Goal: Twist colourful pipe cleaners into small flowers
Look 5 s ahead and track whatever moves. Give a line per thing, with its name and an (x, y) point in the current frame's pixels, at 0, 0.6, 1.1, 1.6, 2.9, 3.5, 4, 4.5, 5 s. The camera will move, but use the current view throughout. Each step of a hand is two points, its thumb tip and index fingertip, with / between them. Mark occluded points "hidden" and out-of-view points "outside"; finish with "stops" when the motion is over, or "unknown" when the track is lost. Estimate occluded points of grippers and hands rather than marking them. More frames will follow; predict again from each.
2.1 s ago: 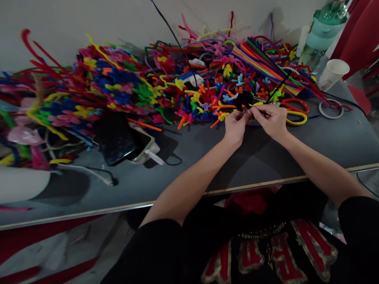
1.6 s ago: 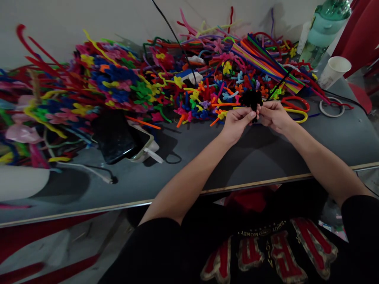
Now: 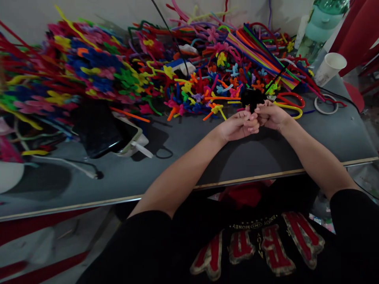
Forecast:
black pipe cleaner flower: (252, 99) (249, 92) (255, 95) (254, 93) (254, 86) (253, 87) (255, 88) (251, 88) (258, 89)
left hand: (263, 109)/(250, 119) (255, 101)/(251, 112) (259, 104)/(253, 116) (256, 105)/(243, 117) (248, 100)/(247, 108) (249, 100)/(247, 109) (252, 101)/(247, 111) (250, 100)/(246, 108) (254, 102)/(250, 114)
right hand: (250, 106)/(260, 113) (245, 99)/(252, 106) (250, 109)/(256, 110) (250, 103)/(253, 109) (250, 98)/(251, 105) (249, 98)/(250, 105) (248, 98)/(253, 108) unknown

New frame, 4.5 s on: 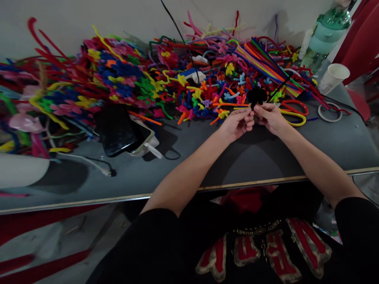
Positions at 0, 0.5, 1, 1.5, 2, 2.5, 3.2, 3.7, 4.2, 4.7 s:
black pipe cleaner flower: (256, 96) (263, 97) (263, 102) (271, 136) (259, 99) (257, 102) (257, 99) (254, 100) stops
left hand: (255, 107)/(251, 115) (260, 109)/(255, 120) (264, 115)/(255, 124) (269, 142)/(261, 144) (251, 99)/(248, 106) (257, 106)/(248, 112) (245, 96)/(248, 99) (249, 97)/(246, 100) (249, 100)/(239, 100) (235, 91)/(239, 100)

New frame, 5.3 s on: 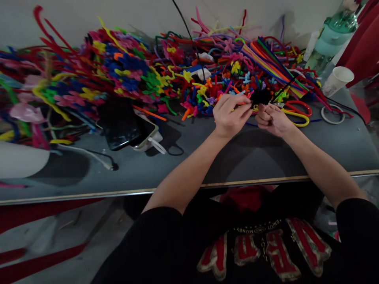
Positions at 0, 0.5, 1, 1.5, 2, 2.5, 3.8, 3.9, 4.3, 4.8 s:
black pipe cleaner flower: (261, 97) (267, 103) (265, 103) (265, 102) (268, 101) (261, 97) (59, 50) outside stops
left hand: (252, 108)/(250, 105) (253, 105)/(258, 97) (257, 103)/(256, 104) (254, 102)/(254, 107) (260, 107)/(257, 106) (261, 110)/(262, 107) unknown
right hand: (258, 103)/(264, 112) (263, 108)/(268, 114) (264, 99)/(262, 109) (256, 106)/(263, 111) (258, 104)/(262, 107) (259, 102)/(268, 111) (257, 111)/(262, 113) (257, 112)/(262, 112) (257, 110)/(262, 112) (260, 107)/(262, 109)

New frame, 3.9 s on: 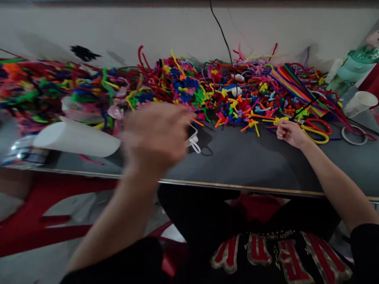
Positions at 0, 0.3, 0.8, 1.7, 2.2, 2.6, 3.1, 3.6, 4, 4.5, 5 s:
blue pipe cleaner: hidden hidden hidden (296, 91) (301, 82) (308, 71) (295, 128) (289, 102) (294, 94) (297, 124) (303, 126)
straight black pipe cleaner: (304, 108) (304, 108) (304, 108) (304, 108) (304, 108) (304, 108) (304, 108) (304, 157) hidden hidden hidden
left hand: (210, 132)/(222, 123) (278, 132)/(277, 132) (277, 129)/(281, 124) (274, 129)/(277, 127) (276, 130)/(279, 130) (274, 124)/(279, 119) (279, 129)/(276, 129) (271, 118)/(269, 124) (270, 120)/(271, 122) (278, 128)/(279, 126) (275, 122)/(275, 121)
right hand: (278, 126)/(283, 127) (279, 125)/(283, 127) (281, 123)/(283, 124) (290, 97)/(291, 93) unknown

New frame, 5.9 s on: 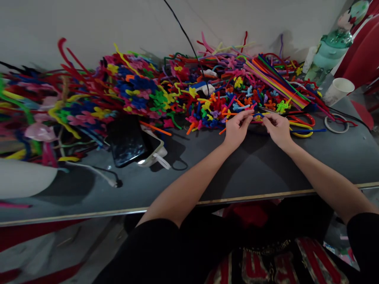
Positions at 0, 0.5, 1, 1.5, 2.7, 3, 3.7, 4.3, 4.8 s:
blue pipe cleaner: (275, 121) (277, 124) (262, 120) (259, 118) (262, 131) (266, 137) (267, 132) (267, 129) (266, 126)
left hand: (252, 116)/(254, 113) (256, 118)/(255, 116) (261, 125)/(262, 124) (255, 120)/(258, 117) (254, 129)/(261, 126) (258, 135)/(263, 135) (261, 126)/(258, 135) (260, 127)/(256, 131) (263, 123)/(260, 125)
right hand: (261, 117)/(260, 120) (261, 114)/(261, 117) (256, 118)/(258, 124) (256, 122)/(256, 125) (262, 135)/(262, 139) (266, 139)/(266, 142) (263, 132)/(264, 133) (261, 130)/(261, 131) (263, 126)/(262, 127)

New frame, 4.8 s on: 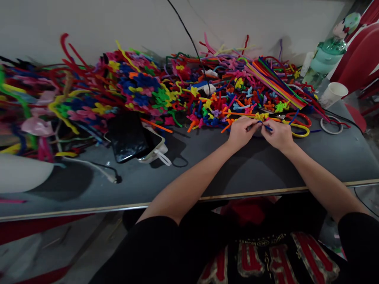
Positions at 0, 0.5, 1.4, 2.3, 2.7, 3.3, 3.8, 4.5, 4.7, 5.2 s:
blue pipe cleaner: (265, 126) (260, 118) (261, 117) (261, 123) (255, 121) (254, 130) (263, 123) (263, 131) (263, 130) (261, 127)
left hand: (262, 123)/(259, 125) (254, 116)/(253, 119) (255, 120)/(254, 118) (263, 126)/(260, 129) (259, 119)/(256, 126) (250, 120)/(258, 120) (255, 126)/(261, 124) (256, 132)/(261, 134) (255, 129)/(260, 131) (255, 126)/(256, 127)
right hand: (262, 126)/(261, 126) (265, 120)/(262, 120) (271, 117)/(267, 115) (264, 118)/(262, 122) (260, 123)/(256, 121) (258, 134)/(256, 135) (261, 126)/(263, 129) (262, 134)/(262, 135) (262, 132)/(262, 133) (260, 128)/(258, 126)

